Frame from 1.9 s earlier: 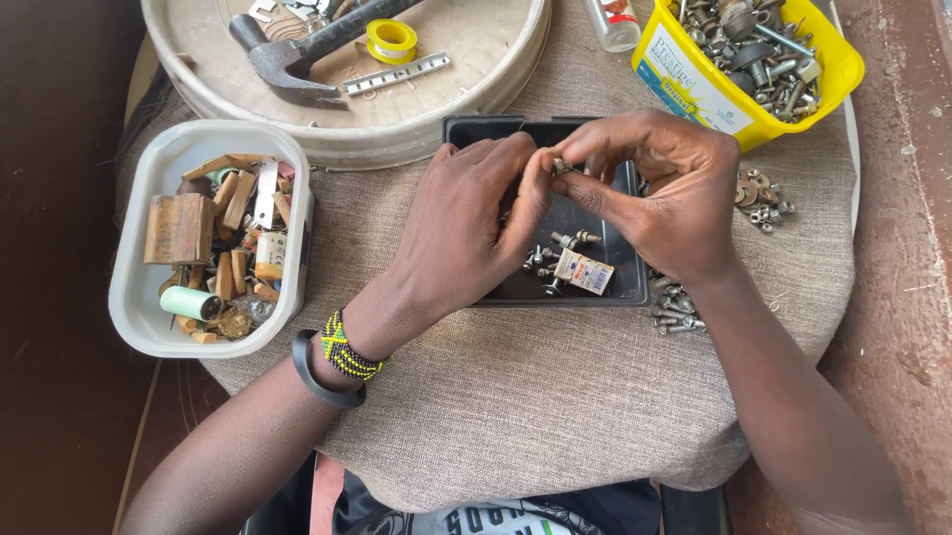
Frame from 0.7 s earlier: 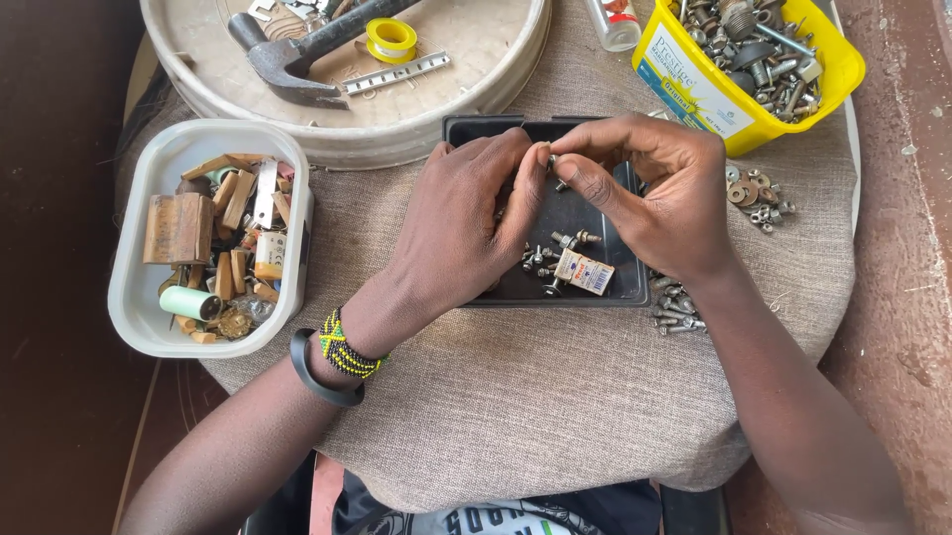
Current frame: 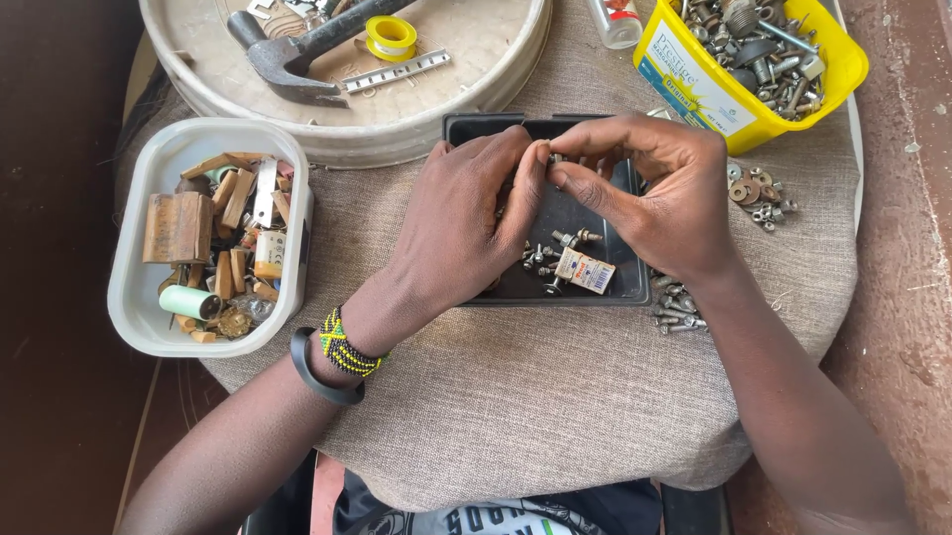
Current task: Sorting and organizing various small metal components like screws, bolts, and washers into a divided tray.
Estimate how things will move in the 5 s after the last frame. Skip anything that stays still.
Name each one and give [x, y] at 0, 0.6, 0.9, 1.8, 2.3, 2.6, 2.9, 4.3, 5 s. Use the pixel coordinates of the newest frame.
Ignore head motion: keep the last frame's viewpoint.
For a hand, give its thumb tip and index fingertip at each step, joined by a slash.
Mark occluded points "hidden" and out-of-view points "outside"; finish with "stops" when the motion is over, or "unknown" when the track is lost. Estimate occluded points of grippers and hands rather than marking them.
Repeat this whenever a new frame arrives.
right hand: [553, 167]/[557, 151] [552, 164]/[558, 140] [549, 169]/[561, 145] [545, 175]/[555, 155] [547, 174]/[560, 154] [544, 178]/[559, 157] [543, 177]/[553, 158] [543, 185]/[554, 146] [545, 173]/[560, 117]

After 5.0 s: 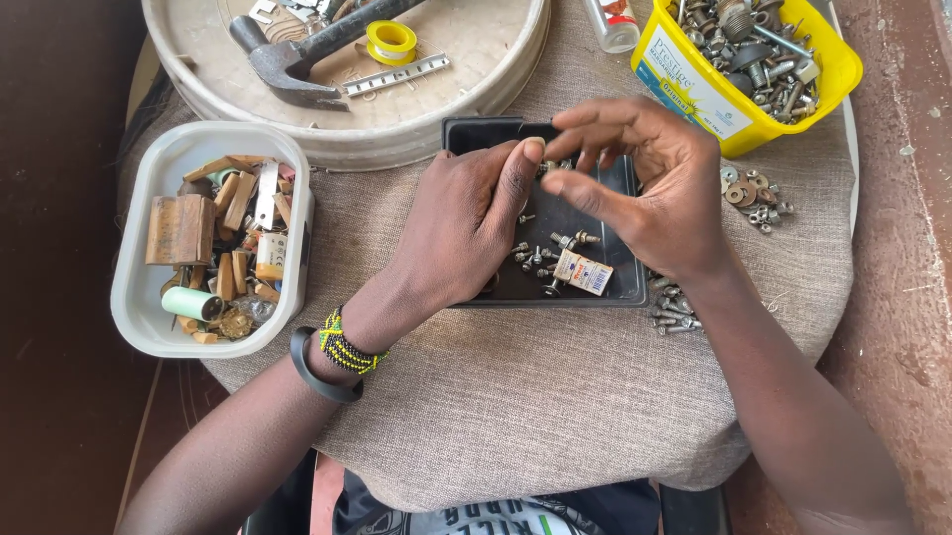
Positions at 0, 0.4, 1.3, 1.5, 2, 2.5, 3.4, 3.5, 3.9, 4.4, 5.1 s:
right hand: [544, 176]/[558, 121] [541, 183]/[562, 121] [544, 184]/[555, 158] [546, 181]/[551, 157] [547, 181]/[550, 154] [546, 181]/[547, 157] [545, 188]/[555, 140] [547, 180]/[556, 158] [540, 199]/[551, 148] [544, 185]/[545, 156] [538, 200]/[547, 123]

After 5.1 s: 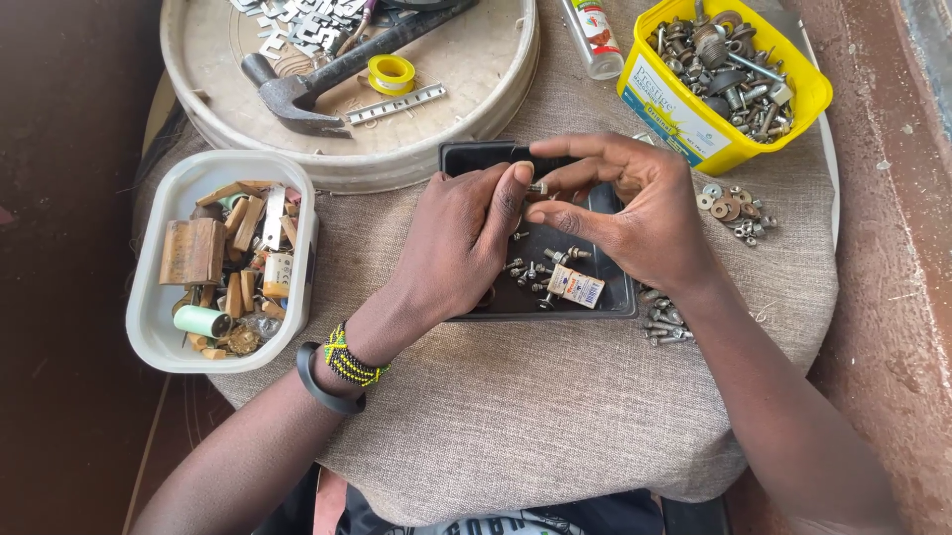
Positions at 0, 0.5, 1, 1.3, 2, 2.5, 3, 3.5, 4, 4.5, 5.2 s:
small steel bolt: [534, 189] [533, 190] [530, 187] [530, 191] hidden hidden hidden [555, 187] hidden hidden hidden
small steel hex nut: [543, 189] [543, 190] [538, 187] [539, 192] [760, 229] hidden hidden hidden hidden hidden hidden
left hand: [525, 172]/[506, 221] [525, 171]/[505, 220] [519, 164]/[524, 221] [521, 166]/[526, 222] [534, 177]/[512, 207] [541, 182]/[519, 211] [519, 170]/[520, 220] [544, 200]/[532, 215] [544, 197]/[521, 223] [522, 178]/[504, 206] [492, 158]/[442, 221]
right hand: [528, 218]/[534, 147] [526, 219]/[536, 174] [533, 198]/[532, 178] [535, 196]/[536, 178] [761, 224]/[773, 203] [791, 177]/[785, 164] [538, 182]/[529, 160] [557, 191]/[564, 175] [551, 185]/[557, 182] [732, 220]/[751, 205] [663, 244]/[675, 230]

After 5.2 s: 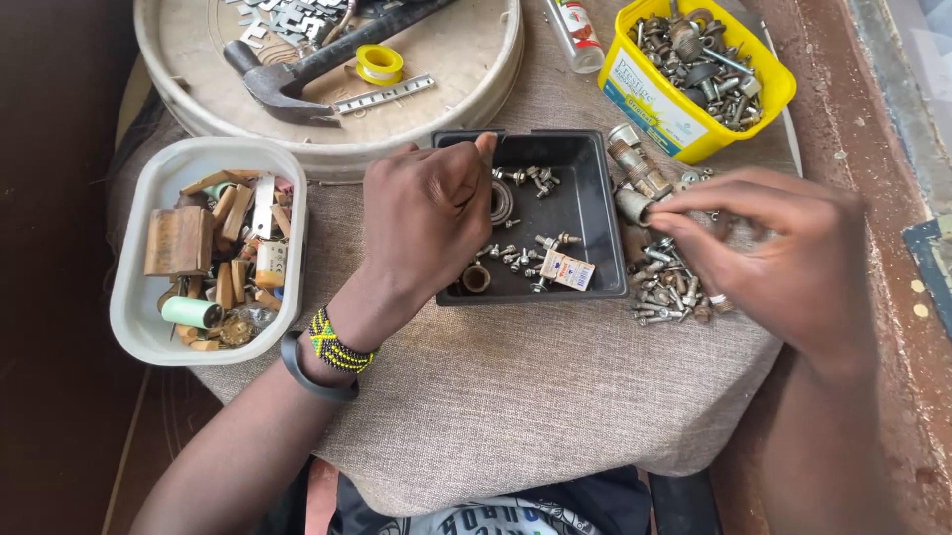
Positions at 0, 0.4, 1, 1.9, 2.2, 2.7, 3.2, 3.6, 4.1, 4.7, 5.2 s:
steel bolt with nut and washers: hidden hidden [538, 188] [538, 161] [534, 161] [525, 172] [535, 153] [530, 168] [527, 168] [527, 169] [520, 164]
left hand: [490, 142]/[442, 204] [484, 149]/[465, 205] [501, 166]/[488, 181] [524, 160]/[507, 168] [514, 149]/[515, 172] [516, 154]/[507, 198] [524, 158]/[515, 146] [528, 163]/[522, 173] [512, 153]/[499, 189] [512, 148]/[498, 188] [500, 141]/[489, 181]
right hand: [652, 224]/[663, 210] [547, 173]/[543, 166] [536, 218]/[536, 181] [525, 164]/[549, 135] [543, 157]/[548, 139] [529, 178]/[531, 155] [534, 157]/[544, 138] [529, 159]/[534, 152] [527, 173]/[536, 158] [525, 179]/[529, 160] [521, 173]/[525, 161]

